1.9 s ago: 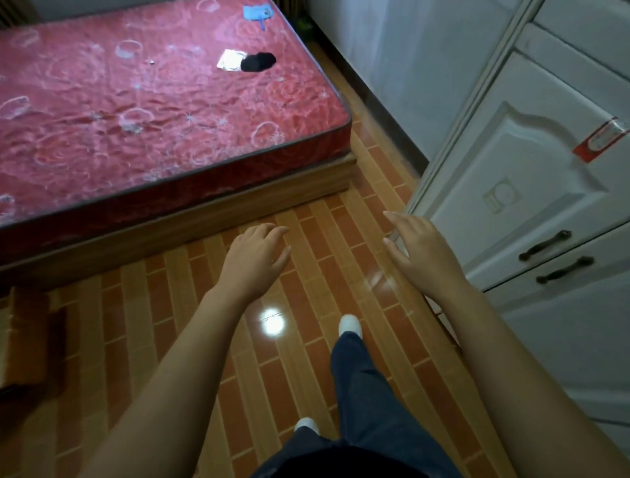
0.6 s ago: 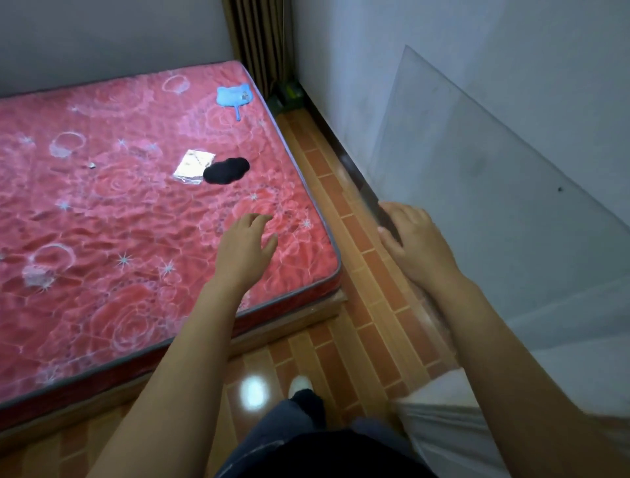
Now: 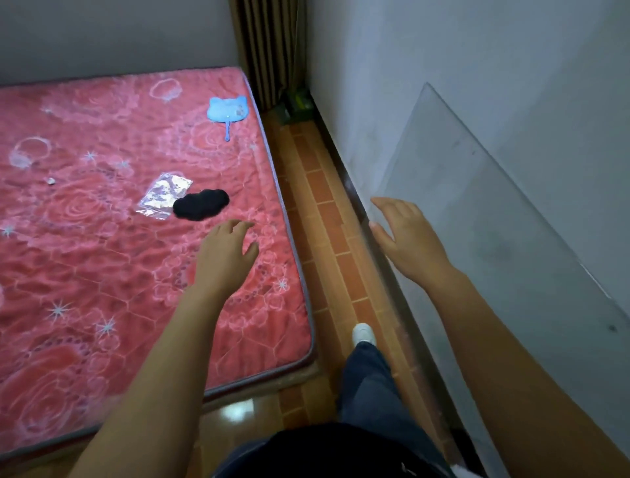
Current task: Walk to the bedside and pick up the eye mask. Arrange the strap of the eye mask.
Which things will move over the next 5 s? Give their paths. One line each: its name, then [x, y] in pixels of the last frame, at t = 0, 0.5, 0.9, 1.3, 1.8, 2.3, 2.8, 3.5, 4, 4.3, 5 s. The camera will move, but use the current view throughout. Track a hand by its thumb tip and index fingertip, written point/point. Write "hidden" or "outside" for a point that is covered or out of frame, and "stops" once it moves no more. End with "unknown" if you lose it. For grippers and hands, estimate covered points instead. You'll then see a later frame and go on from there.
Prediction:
black eye mask: [201, 204] [201, 204] [201, 204] [201, 204] [201, 204] [201, 204] [203, 207] [233, 183] [241, 119] [266, 93] [251, 69]
left hand: [254, 242]/[250, 224] [304, 161]/[290, 151] [291, 169]/[273, 161] [245, 193]/[227, 183] [229, 243]/[214, 236] [231, 243]/[204, 241] [231, 245]/[204, 242] [229, 237]/[211, 237] [225, 99]/[218, 113] [270, 82]/[255, 82] [246, 58]/[243, 59]
right hand: [372, 222]/[373, 200] [374, 123]/[365, 110] [344, 132]/[332, 118] [290, 149]/[277, 138] [255, 210]/[245, 203] [227, 204]/[227, 196] [219, 206]/[222, 204] [244, 182]/[240, 179] [252, 113]/[243, 107] [271, 86]/[263, 79] [305, 44]/[310, 45]

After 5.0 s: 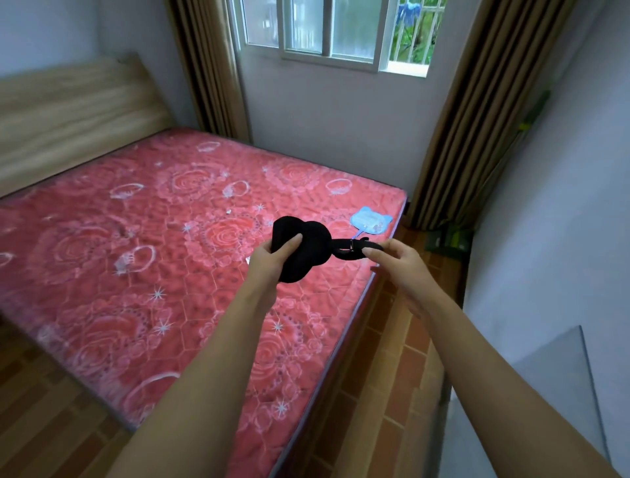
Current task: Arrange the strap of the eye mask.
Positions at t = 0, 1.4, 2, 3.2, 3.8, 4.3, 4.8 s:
black eye mask: [302, 246] [216, 265] [133, 318] outside outside outside outside
left hand: [302, 237]/[300, 237] [214, 255]/[211, 258] [128, 305]/[124, 308] outside outside outside outside
right hand: [363, 248]/[367, 251] [305, 245]/[304, 244] [197, 292]/[198, 309] outside outside outside outside

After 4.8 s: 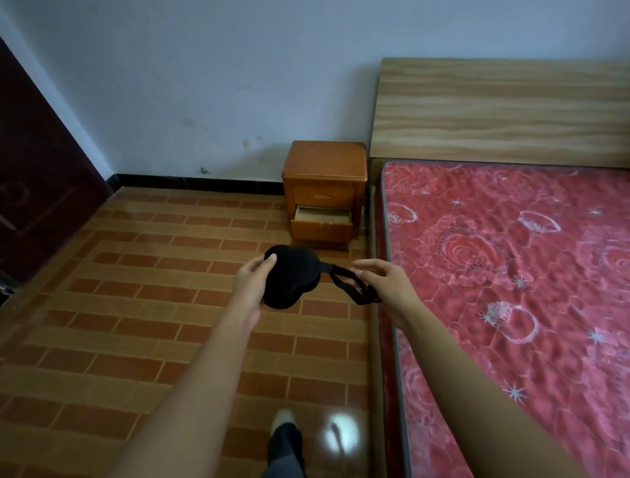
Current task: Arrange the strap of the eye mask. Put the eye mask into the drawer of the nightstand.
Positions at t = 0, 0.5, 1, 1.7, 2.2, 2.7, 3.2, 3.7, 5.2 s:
black eye mask: [291, 275] [295, 178] [316, 149] [327, 152] [324, 189] [319, 212] [310, 209] [325, 216] [325, 214]
left hand: [275, 255]/[274, 257] [286, 164]/[286, 165] [309, 137]/[308, 139] [321, 140]/[318, 145] [318, 181]/[316, 183] [314, 206]/[311, 207] [304, 208]/[302, 205] [321, 209]/[319, 209] [319, 209]/[320, 208]
right hand: [357, 269]/[352, 264] [342, 182]/[337, 177] [355, 149]/[351, 147] [357, 153]/[352, 152] [347, 190]/[344, 189] [343, 214]/[340, 212] [338, 227]/[341, 218] stops

